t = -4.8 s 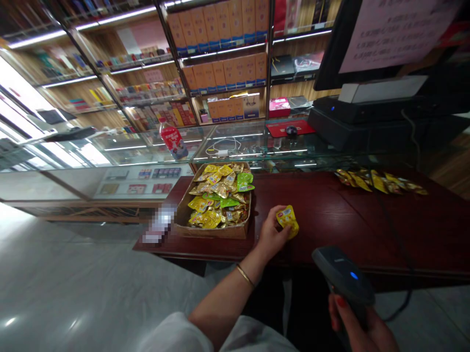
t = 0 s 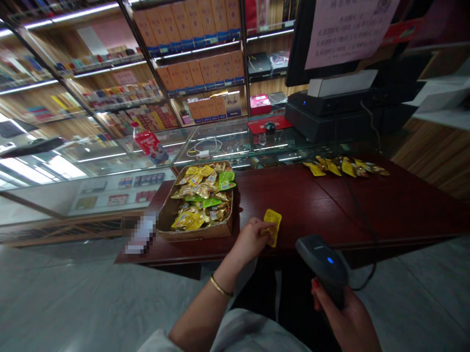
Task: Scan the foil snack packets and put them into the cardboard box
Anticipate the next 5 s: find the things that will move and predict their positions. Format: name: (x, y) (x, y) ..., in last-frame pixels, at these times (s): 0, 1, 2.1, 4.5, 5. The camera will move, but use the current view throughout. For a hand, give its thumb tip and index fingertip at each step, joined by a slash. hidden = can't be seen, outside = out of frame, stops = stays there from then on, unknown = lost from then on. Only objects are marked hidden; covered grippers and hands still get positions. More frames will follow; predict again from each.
handheld barcode scanner: (323, 262) (308, 262) (301, 262) hidden (326, 262)
yellow foil snack packet: (272, 227) (263, 208) (260, 210) (308, 168) (308, 168)
left hand: (269, 235)/(274, 224) (264, 226)/(262, 211) (262, 227)/(259, 209) (271, 217)/(274, 204) (269, 216)/(271, 210)
right hand: (314, 284)/(316, 291) (301, 281)/(304, 287) (297, 282)/(300, 290) unknown

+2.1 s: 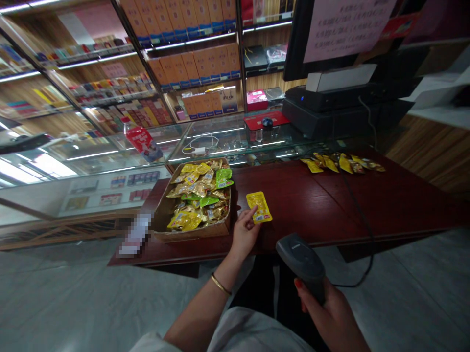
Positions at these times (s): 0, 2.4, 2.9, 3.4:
handheld barcode scanner: (301, 259) hidden (325, 258) (317, 254)
yellow foil snack packet: (258, 207) (307, 165) stops
left hand: (261, 224)/(258, 207) (270, 214)/(273, 202) (268, 213)/(270, 208) (268, 212)/(265, 194)

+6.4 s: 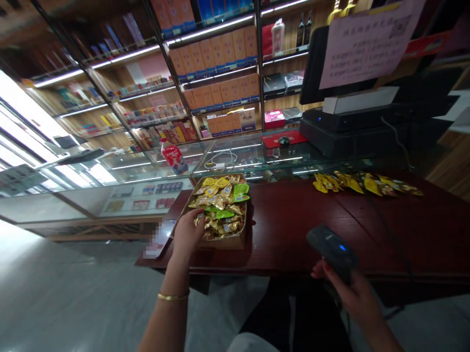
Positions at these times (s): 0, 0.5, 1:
handheld barcode scanner: (333, 250) (317, 232) (318, 232)
left hand: (204, 216)/(206, 211) (209, 226)/(204, 215) (211, 225)/(204, 216)
right hand: (322, 267)/(320, 269) (312, 245)/(310, 244) (314, 246)/(309, 241)

